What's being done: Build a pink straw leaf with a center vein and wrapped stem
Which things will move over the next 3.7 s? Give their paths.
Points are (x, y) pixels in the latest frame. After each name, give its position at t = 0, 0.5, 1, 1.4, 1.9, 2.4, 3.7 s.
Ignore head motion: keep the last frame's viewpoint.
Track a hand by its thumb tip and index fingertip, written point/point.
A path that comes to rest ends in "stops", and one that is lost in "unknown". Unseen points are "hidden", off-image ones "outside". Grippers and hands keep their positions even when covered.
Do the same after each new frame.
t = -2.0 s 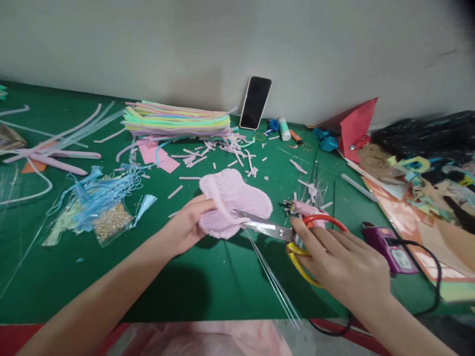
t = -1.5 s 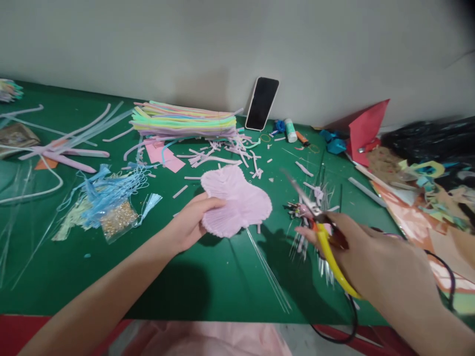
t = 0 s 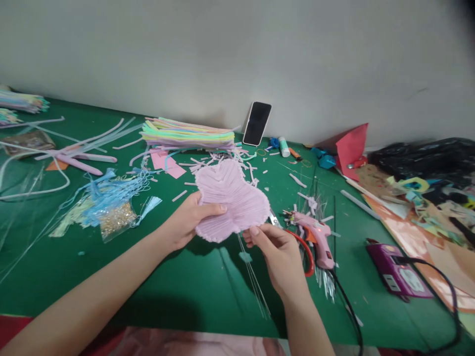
pink pipe-cleaner leaf with wire stem: (230, 200) (230, 200) (227, 198) (228, 202) (230, 205) (224, 199) (216, 200)
pink hot glue gun: (315, 230) (315, 230) (315, 230) (315, 230) (315, 230) (312, 225) (326, 239)
right hand: (250, 229)/(246, 236) (247, 226)/(246, 235) (241, 228)/(246, 239) (256, 236)/(241, 228) (264, 229)/(264, 230) (302, 228)/(323, 230) (303, 237)/(308, 252)

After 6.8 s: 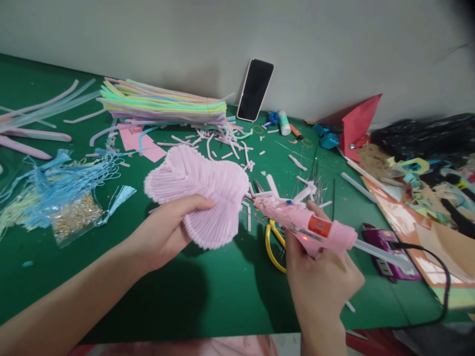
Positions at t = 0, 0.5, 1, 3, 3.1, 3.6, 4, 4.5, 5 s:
pink pipe-cleaner leaf with wire stem: hidden hidden (212, 192) (216, 198) stops
pink hot glue gun: (308, 226) (319, 231) (317, 204) stops
right hand: (297, 227)/(306, 210) (307, 230)/(316, 227) (321, 203)/(329, 209) (253, 231)/(252, 235) (250, 231)/(251, 235) (242, 236)/(246, 239) (239, 240)/(241, 238) (243, 235)/(245, 240) (247, 233)/(246, 246)

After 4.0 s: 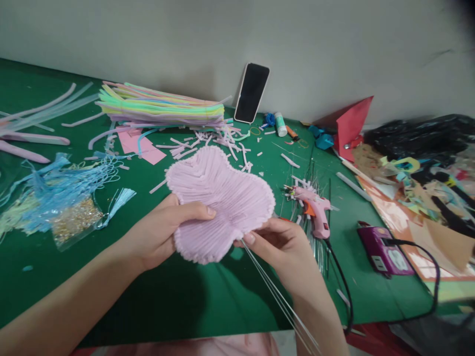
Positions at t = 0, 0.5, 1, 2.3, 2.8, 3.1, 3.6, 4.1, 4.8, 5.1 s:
pink pipe-cleaner leaf with wire stem: (217, 203) (218, 204) (216, 203) (214, 201) (213, 191) (211, 188) (212, 186) (208, 179) (211, 181) (216, 184)
left hand: (221, 212)/(227, 201) (223, 217)/(232, 193) (223, 214)/(229, 193) (222, 211)/(228, 193) (221, 197)/(226, 188) (222, 197)/(223, 177) (223, 201)/(227, 186) (229, 213)/(229, 194) (231, 213)/(232, 184) (237, 218)/(236, 186)
right hand: (239, 240)/(240, 237) (243, 234)/(245, 240) (246, 232)/(245, 245) (249, 225)/(243, 242) (235, 233)/(232, 229) (222, 240)/(224, 240) (223, 231)/(228, 242) (239, 217)/(237, 217) (237, 221)/(240, 220) (241, 219)/(241, 225)

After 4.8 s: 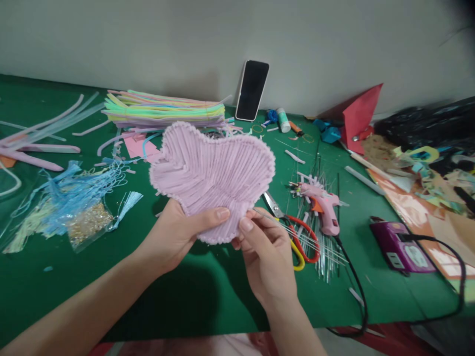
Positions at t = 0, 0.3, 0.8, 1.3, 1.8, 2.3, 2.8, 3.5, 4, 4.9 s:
pink pipe-cleaner leaf with wire stem: (213, 181) (218, 184) (213, 180) (205, 178) (198, 175) (194, 173) (194, 172) (198, 174) (202, 182) (191, 173)
left hand: (233, 212)/(234, 183) (240, 216)/(238, 185) (236, 216)/(240, 201) (227, 205)/(229, 187) (226, 204)/(216, 174) (229, 201)/(215, 173) (229, 203)/(220, 183) (228, 202)/(216, 166) (229, 204)/(226, 177) unknown
right hand: (240, 220)/(244, 219) (244, 218)/(245, 223) (245, 218)/(243, 224) (242, 217)/(235, 211) (233, 228)/(238, 217) (229, 223)/(233, 222) (234, 220)/(234, 224) (241, 224)/(243, 219) (246, 224)/(246, 227) (243, 213)/(240, 223)

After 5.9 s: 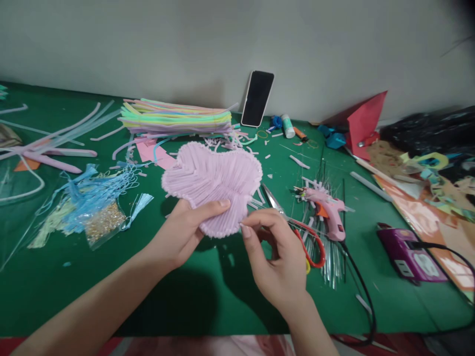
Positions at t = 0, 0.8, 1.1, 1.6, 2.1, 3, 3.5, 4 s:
pink pipe-cleaner leaf with wire stem: (214, 186) (202, 176) (205, 177) (207, 178) stops
pink hot glue gun: (328, 206) (328, 206) (330, 203) (428, 222) (320, 225) stops
left hand: (236, 202)/(236, 179) (225, 194)/(219, 167) (226, 194)/(218, 167) (225, 195)/(214, 164) (230, 197)/(223, 170) (231, 199)/(225, 173) stops
right hand: (248, 231)/(244, 229) (338, 218)/(352, 230) (315, 213)/(332, 219) (357, 225)/(383, 227) (300, 230)/(316, 249) (304, 233)/(315, 251) (306, 235)/(321, 261) (309, 234)/(321, 259)

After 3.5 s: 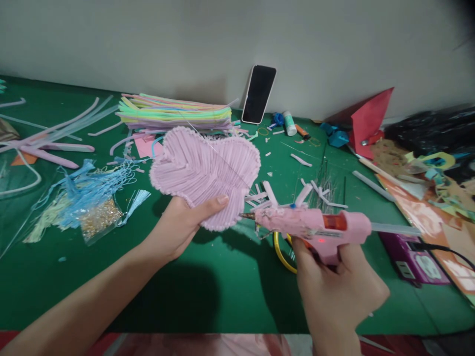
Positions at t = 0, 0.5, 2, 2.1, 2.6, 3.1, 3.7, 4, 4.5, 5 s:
pink hot glue gun: (317, 226) (318, 227) hidden (332, 200) stops
left hand: (228, 197)/(222, 170) (227, 198)/(220, 171) (229, 197)/(224, 173) (228, 197)/(225, 173) (232, 202)/(229, 178) (240, 205)/(230, 190) (237, 206)/(231, 204) (237, 207)/(231, 208) (237, 203)/(228, 179) (240, 207)/(234, 203)

